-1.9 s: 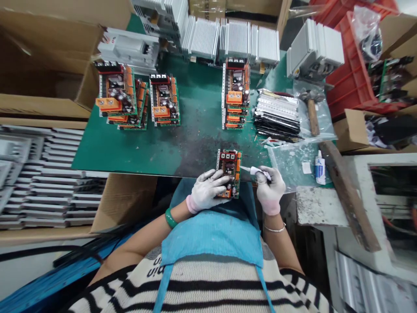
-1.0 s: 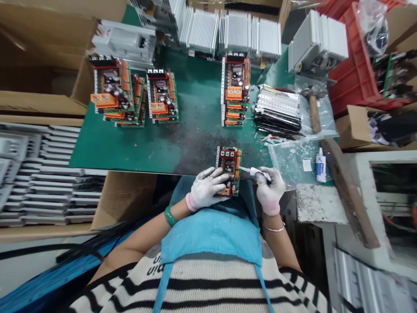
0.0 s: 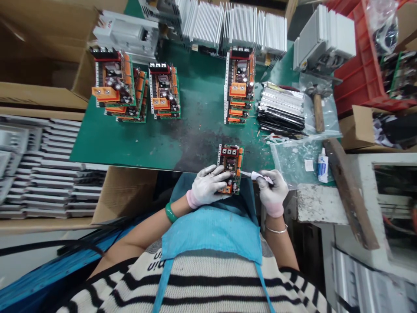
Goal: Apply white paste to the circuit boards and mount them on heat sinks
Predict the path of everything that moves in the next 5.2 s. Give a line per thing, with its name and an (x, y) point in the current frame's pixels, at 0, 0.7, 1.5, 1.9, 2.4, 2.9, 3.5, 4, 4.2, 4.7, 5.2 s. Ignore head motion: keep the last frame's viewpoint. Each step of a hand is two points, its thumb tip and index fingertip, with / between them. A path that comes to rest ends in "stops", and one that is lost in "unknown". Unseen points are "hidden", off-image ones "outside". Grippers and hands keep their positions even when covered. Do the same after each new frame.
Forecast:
orange and green circuit board: (229, 169) (229, 169) (201, 94) (206, 92) (208, 86) (203, 91) stops
white paste tube: (260, 177) (260, 183) (278, 168) (313, 166) stops
aluminium heat sink with yellow tape: outside outside outside outside outside outside outside outside outside (219, 150) (221, 153)
left hand: (229, 193)/(226, 187) (230, 193)/(227, 186) (204, 118)/(205, 100) (215, 112)/(214, 90) (228, 100)/(231, 80) (200, 115)/(200, 100) outside outside outside (209, 149)/(205, 141) (201, 149)/(200, 140)
right hand: (258, 177)/(258, 175) (257, 181)/(257, 181) (279, 169)/(281, 166) (306, 166)/(308, 167) (290, 157)/(296, 148) (254, 149)/(255, 143) (250, 153)/(250, 148) (250, 152)/(247, 147) (251, 152)/(250, 147) (273, 161)/(270, 171) (277, 126)/(277, 125)

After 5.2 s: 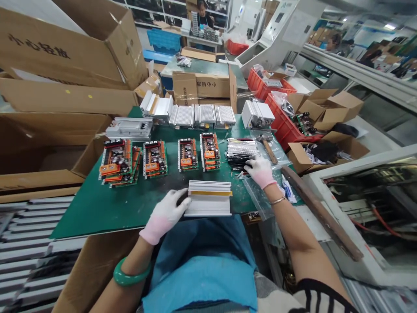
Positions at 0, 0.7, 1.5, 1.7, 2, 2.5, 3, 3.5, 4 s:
thin black strip: (246, 165) (233, 201) (219, 191) (218, 191) (214, 191) (212, 190) (243, 203) (240, 205) (216, 210)
left hand: (188, 197)/(187, 190) (218, 219)/(218, 205) (212, 213)/(210, 209) (212, 213)/(210, 210) (212, 213)/(210, 210) (212, 213)/(210, 210) (212, 212)/(209, 209) (212, 212)/(211, 209) (200, 213)/(200, 205)
right hand: (245, 166)/(245, 165) (227, 204)/(230, 200) (235, 197)/(229, 195) (234, 195)/(229, 195) (228, 196)/(223, 195) (227, 193)/(219, 193) (261, 208)/(254, 207) (257, 208)/(249, 208) (236, 206)/(232, 203)

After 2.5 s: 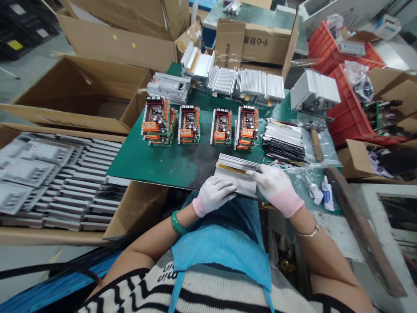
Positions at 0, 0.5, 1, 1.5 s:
thin black strip: (240, 170) (270, 192) (265, 193) (240, 190)
left hand: (238, 193)/(236, 190) (237, 192)/(235, 188) (237, 191)/(237, 188) (226, 189)/(227, 182)
right hand: (257, 178)/(247, 174) (290, 204)/(281, 200) (284, 201)/(275, 199) (263, 194)/(259, 188)

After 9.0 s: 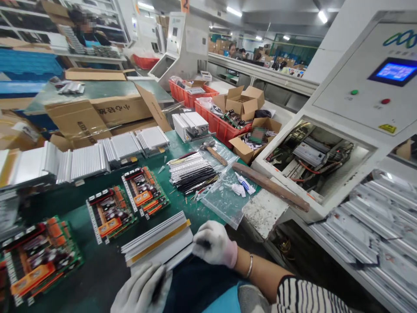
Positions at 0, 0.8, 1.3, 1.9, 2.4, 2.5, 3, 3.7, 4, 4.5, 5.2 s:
aluminium heat sink with yellow tape: (160, 245) (145, 268) (145, 268) (145, 268) (145, 268) (145, 268) (144, 264) (144, 265) (147, 262) (145, 268) (144, 265)
thin black strip: (175, 259) (156, 280) (156, 280) (156, 280) hidden hidden hidden hidden hidden hidden hidden
orange and green circuit board: (143, 186) (143, 186) (144, 188) (150, 210) (174, 254) (173, 252) (170, 254) (170, 258) (171, 256) (171, 260) (169, 260)
flat silver metal strip: hidden hidden (192, 168) (222, 218) (214, 207) (213, 209) (206, 210) (203, 222) (200, 223) (201, 225) (202, 221)
left hand: (165, 268)/(164, 268) (146, 263)/(144, 262) (155, 207)/(152, 194) (118, 257)/(132, 243) (128, 290)/(147, 277) (131, 286)/(149, 274) (132, 281)/(149, 265) (156, 291)/(148, 264) (157, 291)/(148, 264) (160, 292)/(145, 265) (158, 293)/(142, 267)
right hand: (190, 252)/(193, 243) (195, 171)/(196, 170) (195, 166)/(196, 167) (224, 206)/(223, 205) (217, 218)/(211, 203) (216, 220)/(211, 202) (211, 225)/(207, 209) (207, 226)/(202, 219) (204, 228)/(200, 222) (206, 226)/(200, 225) (208, 212)/(207, 201)

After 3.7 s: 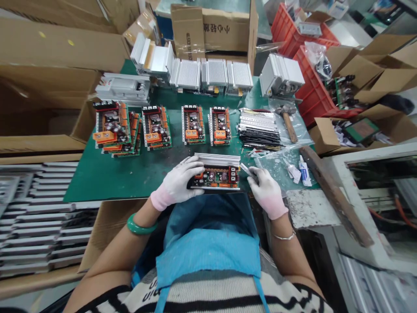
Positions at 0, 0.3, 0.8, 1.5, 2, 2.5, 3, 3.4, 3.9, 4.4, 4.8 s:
flat silver metal strip: (248, 172) (246, 171) (246, 173) (248, 171) (239, 169) hidden hidden hidden hidden hidden hidden
thin sensor wire: hidden hidden hidden hidden hidden (247, 151) (252, 144) (253, 156) (250, 155) (252, 159) (251, 161)
right hand: (251, 177)/(248, 170) (249, 177)/(246, 170) (251, 176)/(245, 173) (258, 168)/(260, 160) (244, 178)/(240, 169) (247, 151)/(247, 152) (251, 147)/(247, 147) (248, 167)/(246, 166) (245, 172)/(242, 172) stops

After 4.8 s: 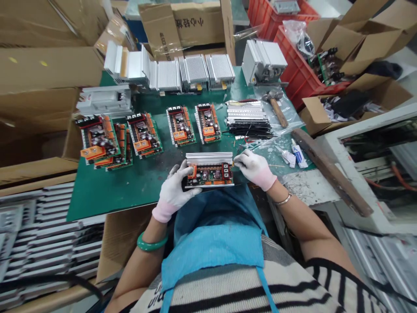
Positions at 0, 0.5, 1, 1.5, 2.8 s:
thin sensor wire: (244, 152) (240, 155) (240, 155) hidden (251, 157)
left hand: (200, 187)/(192, 169) (199, 187)/(191, 169) (199, 186)/(190, 169) (201, 187)/(191, 171) (196, 203)/(186, 186)
right hand: (237, 163)/(235, 163) (237, 161)/(229, 160) (235, 161)/(235, 161) (237, 156)/(232, 150) (233, 182)/(233, 181)

